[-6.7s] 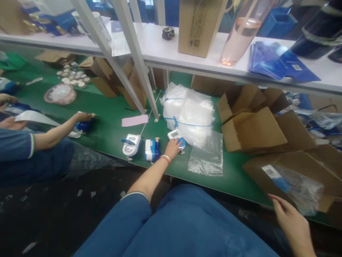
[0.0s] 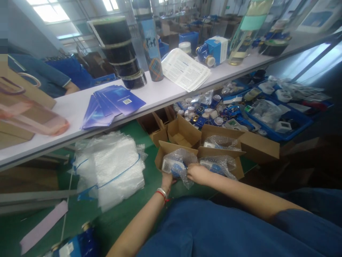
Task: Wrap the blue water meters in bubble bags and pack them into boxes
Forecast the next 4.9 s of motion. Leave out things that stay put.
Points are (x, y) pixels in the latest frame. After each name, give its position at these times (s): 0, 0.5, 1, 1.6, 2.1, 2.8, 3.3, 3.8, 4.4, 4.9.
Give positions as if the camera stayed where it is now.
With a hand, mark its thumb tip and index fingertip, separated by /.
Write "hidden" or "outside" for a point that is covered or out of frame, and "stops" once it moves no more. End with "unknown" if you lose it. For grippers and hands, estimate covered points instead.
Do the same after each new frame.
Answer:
blue and white water meter: (213, 167) (214, 168) (213, 148) (213, 148) (213, 148) (213, 148) (213, 148) hidden hidden hidden
blue and white water meter: (174, 168) (177, 173) (198, 180) (210, 179) (213, 178) stops
blue and white water meter: (75, 245) (75, 245) (75, 245) (75, 245) (75, 245) (75, 245) (75, 245) (75, 245) (75, 245) (91, 247)
clear bubble bag: (220, 166) (225, 169) (222, 147) (222, 147) (222, 147) (222, 147) hidden hidden hidden hidden
clear bubble bag: (180, 165) (183, 171) (209, 177) (226, 175) (229, 171) stops
clear bubble bag: hidden hidden hidden hidden hidden (116, 175) (112, 181) (92, 239) outside outside
small cardboard box: (220, 164) (222, 165) (222, 141) (222, 141) (222, 141) (222, 141) (222, 141) hidden hidden hidden
small cardboard box: (176, 158) (177, 167) (202, 173) (221, 172) (224, 171) (220, 171) stops
small cardboard box: (183, 133) (183, 133) (183, 133) (181, 141) (179, 161) (177, 165) stops
left hand: (174, 171)/(172, 170) (170, 180)/(170, 178) (193, 188)/(191, 186) (182, 159)/(183, 160) (180, 180)/(182, 177) (120, 187)/(123, 185) (111, 188)/(114, 185) outside outside outside
right hand: (189, 177)/(189, 177) (216, 173)/(212, 173) (220, 154)/(216, 158) (242, 184)/(241, 182) (243, 180)/(245, 174) (166, 222)/(161, 220) (131, 195)/(125, 188) (114, 226)/(120, 223) outside outside/(80, 244)

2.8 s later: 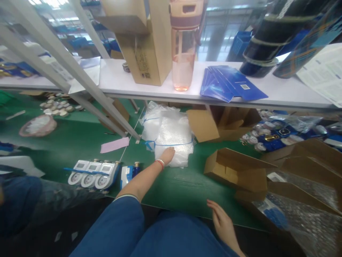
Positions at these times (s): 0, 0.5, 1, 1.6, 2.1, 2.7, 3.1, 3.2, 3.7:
blue and white water meter: (129, 176) (129, 176) (129, 176) (129, 176) (137, 179) (160, 183) (165, 180) stops
clear bubble bag: (174, 143) (170, 145) (158, 178) outside outside outside (83, 233) (89, 231) (117, 224)
left hand: (173, 154)/(175, 154) (169, 150)/(171, 150) (141, 212)/(143, 204) outside outside outside (95, 251)/(103, 225) (105, 244)/(112, 219) (120, 244)/(125, 218)
right hand: (213, 213)/(207, 207) (176, 166)/(173, 157) (168, 180)/(169, 181) (108, 228)/(114, 224) (130, 184)/(135, 173) (159, 191)/(159, 182) (164, 178)/(169, 172) (165, 177)/(169, 171) (166, 175)/(170, 170)

